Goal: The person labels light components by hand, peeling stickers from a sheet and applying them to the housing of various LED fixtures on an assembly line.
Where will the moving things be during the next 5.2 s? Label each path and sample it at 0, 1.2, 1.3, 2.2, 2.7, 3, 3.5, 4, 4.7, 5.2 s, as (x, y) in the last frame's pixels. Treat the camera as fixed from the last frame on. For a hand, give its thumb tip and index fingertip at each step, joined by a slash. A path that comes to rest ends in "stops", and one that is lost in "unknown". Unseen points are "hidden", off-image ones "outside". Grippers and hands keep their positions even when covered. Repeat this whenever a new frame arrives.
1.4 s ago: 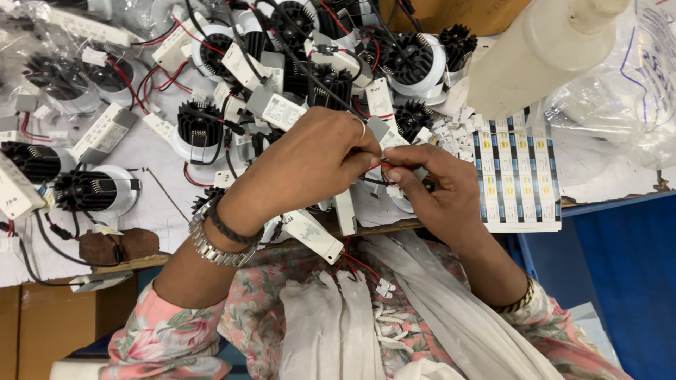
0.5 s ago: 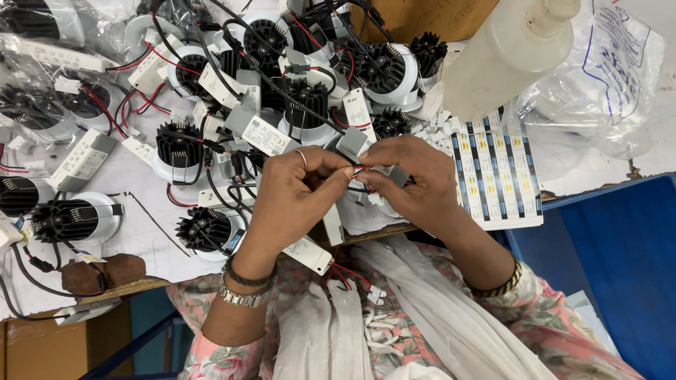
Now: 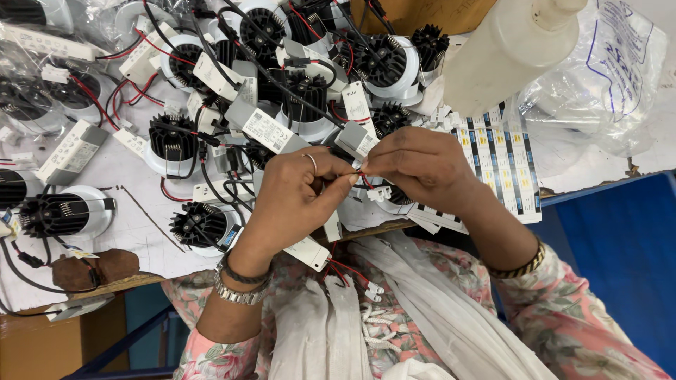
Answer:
grey and white LED driver with red and black wires: (359, 141) (374, 149) (374, 151) (374, 147) (368, 154) (360, 146) (355, 145) (352, 145) hidden hidden
small white wire connector: hidden hidden hidden (448, 155) (453, 154) (392, 163) (386, 162) (378, 159) (373, 157) (369, 174)
left hand: (348, 177)/(349, 172) (349, 170)/(348, 162) (351, 171)/(350, 163) (352, 165)/(352, 158) (352, 170)/(353, 162) (355, 171)/(352, 165) (358, 174)/(357, 165) (357, 173)/(357, 166) (342, 176)/(346, 158) unknown
right hand: (373, 171)/(368, 165) (452, 163)/(448, 145) (451, 165)/(451, 152) (455, 172)/(453, 148) (443, 166)/(457, 148) (392, 177)/(393, 152) (386, 174)/(383, 148) (374, 169)/(390, 143) (377, 168)/(374, 147) (380, 184)/(374, 174)

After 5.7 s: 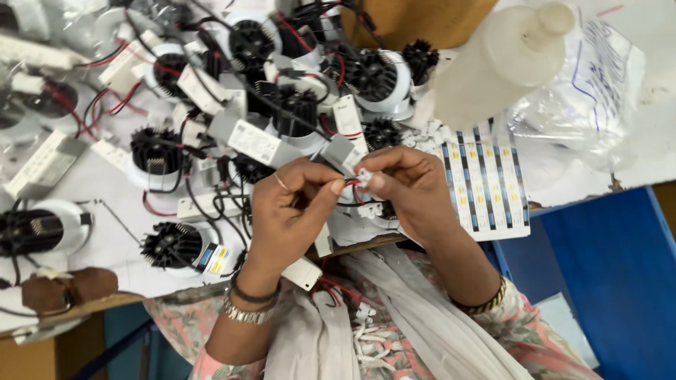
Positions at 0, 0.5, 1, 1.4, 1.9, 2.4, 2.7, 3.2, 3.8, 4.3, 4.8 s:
grey and white LED driver with red and black wires: (341, 155) (337, 155) (342, 158) (344, 158) (346, 159) (346, 161) (344, 154) (348, 153) (358, 162) (363, 166) (369, 170)
small white wire connector: (363, 177) (367, 174) (375, 174) (378, 176) (376, 178) (375, 180) (372, 177) (371, 189) (364, 188) (374, 201) (386, 218)
second grey and white LED driver with red and black wires: hidden hidden outside outside outside outside outside outside outside (395, 148) (362, 195)
left hand: (337, 184)/(335, 183) (343, 182)/(340, 180) (351, 191)/(350, 187) (357, 189)/(353, 187) (354, 188)/(351, 185) (356, 191)/(353, 187) (354, 187)/(352, 184) (358, 192)/(363, 180) (360, 181)/(362, 167) (273, 198)/(258, 189) (364, 209)/(359, 171)
right hand: (372, 179)/(370, 168) (379, 175)/(376, 164) (375, 180)/(392, 160) (378, 182)/(396, 165) (378, 184)/(395, 170) (376, 187)/(392, 178) (378, 176)/(379, 153) outside outside (435, 113)/(422, 94) (437, 154)/(427, 151)

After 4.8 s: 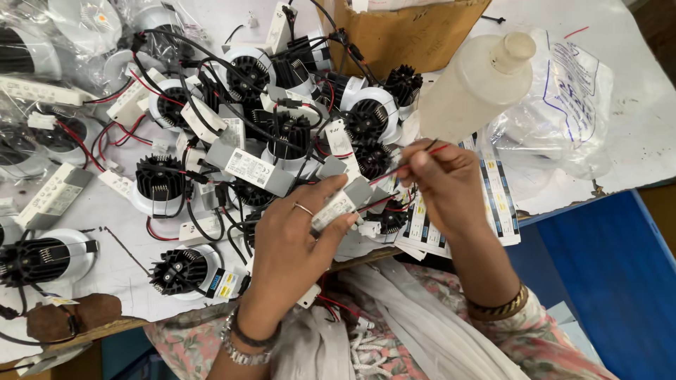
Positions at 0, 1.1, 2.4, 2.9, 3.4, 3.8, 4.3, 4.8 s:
second grey and white LED driver with red and black wires: (341, 204) (329, 227) (306, 243) (307, 242) (301, 249) (297, 241) hidden hidden
second small white wire connector: hidden hidden hidden hidden hidden (421, 170) (435, 157) (423, 180)
left hand: (351, 216)/(343, 181) (372, 223)/(378, 204) (391, 219)/(387, 216) (383, 215)/(379, 218) (372, 240)/(369, 231) (371, 227)/(369, 220) (350, 220)/(348, 212) (350, 222)/(347, 217)
right hand: (417, 157)/(408, 156) (420, 178)/(421, 179) (411, 207)/(407, 199) (456, 152)/(450, 157) (425, 181)/(417, 164) (418, 178)/(419, 161) (432, 167)/(435, 153) (424, 187)/(428, 172)

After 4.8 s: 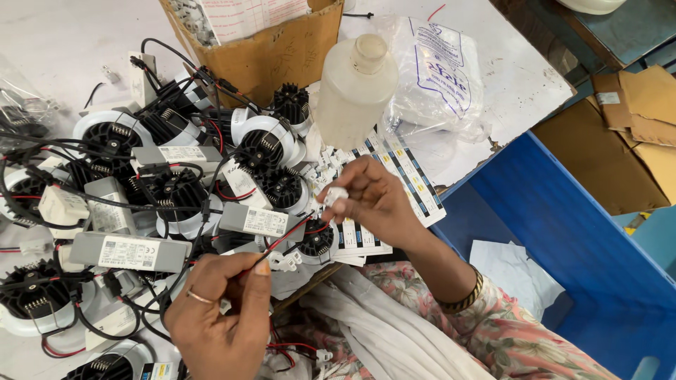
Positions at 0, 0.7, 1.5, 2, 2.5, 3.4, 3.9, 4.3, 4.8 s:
second grey and white LED driver with red and black wires: hidden (184, 330) (178, 333) (163, 328) (165, 318) (152, 346) (156, 335) (160, 327) (163, 326)
second small white wire connector: (336, 196) (310, 225) (315, 219) (326, 216) (324, 220) (333, 212) (326, 217) (317, 227) (313, 231)
left hand: (262, 263)/(256, 260) (268, 259)/(264, 260) (273, 256)/(269, 255) (280, 248)/(275, 246) (285, 244)/(280, 244) (250, 227)/(262, 222) (258, 231)/(260, 230) (283, 248)/(281, 243) (286, 250)/(284, 247)
right hand: (338, 203)/(338, 187) (313, 234)/(301, 220) (319, 231)/(307, 211) (330, 224)/(321, 206) (322, 233)/(320, 203) (336, 216)/(334, 204) (334, 214)/(331, 208) (324, 224)/(319, 217) (322, 228)/(319, 218)

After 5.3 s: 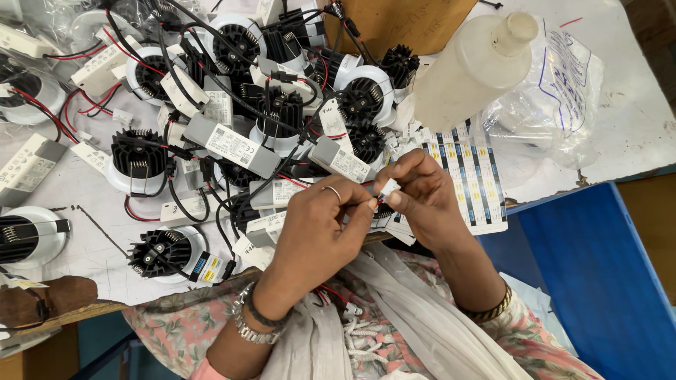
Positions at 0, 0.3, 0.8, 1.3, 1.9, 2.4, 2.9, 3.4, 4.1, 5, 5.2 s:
second grey and white LED driver with red and black wires: (268, 227) (271, 227) (286, 229) (280, 230) (279, 233) (359, 263) stops
second small white wire connector: (389, 190) (385, 189) (400, 260) stops
white LED driver with handwritten mark: (334, 125) (334, 125) (334, 125) (324, 128) (338, 111) (337, 109) (349, 108) (343, 98) (339, 91) (349, 91) (351, 90)
left hand: (369, 204)/(364, 203) (370, 205)/(368, 202) (370, 224)/(373, 214) (369, 225)/(370, 219) (378, 232)/(374, 222) (377, 214)/(369, 198) (354, 170)/(359, 145) (324, 154)/(334, 120) (310, 153)/(319, 113) (339, 152)/(348, 127) (352, 144)/(354, 123)
right hand: (388, 199)/(396, 177) (389, 197)/(398, 184) (345, 134)/(335, 117) (332, 126)/(322, 118) (383, 115)/(382, 112) (389, 148)/(387, 138) (390, 160)/(378, 139) (376, 142)/(352, 128) (349, 149)/(338, 143) (358, 141)/(363, 128) (361, 144)/(365, 132)

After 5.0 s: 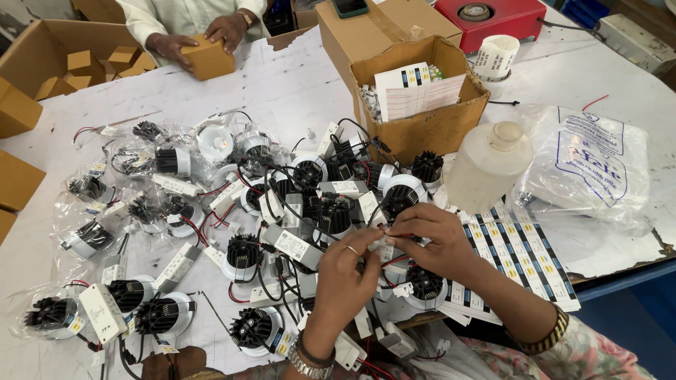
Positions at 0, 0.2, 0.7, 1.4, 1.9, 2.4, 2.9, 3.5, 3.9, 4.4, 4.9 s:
white LED driver with handwritten mark: (371, 209) (372, 208) (370, 211) (377, 214) (377, 216) (375, 220) (386, 227) stops
third small white wire connector: hidden hidden hidden hidden hidden hidden hidden (481, 247) (452, 251) (432, 252) (426, 255)
left hand: (375, 250)/(378, 232) (384, 243)/(383, 229) (392, 247)/(392, 238) (411, 257)/(412, 253) (410, 261)/(411, 255) (406, 258)/(405, 255) stops
right hand: (391, 242)/(392, 232) (394, 243)/(393, 234) (409, 252)/(406, 241) (427, 254)/(424, 247) (424, 253)/(418, 240) (429, 246)/(430, 240) (526, 252)/(527, 243) (482, 249)/(480, 236) (458, 257)/(453, 244) (432, 263)/(428, 243) (424, 264)/(431, 236)

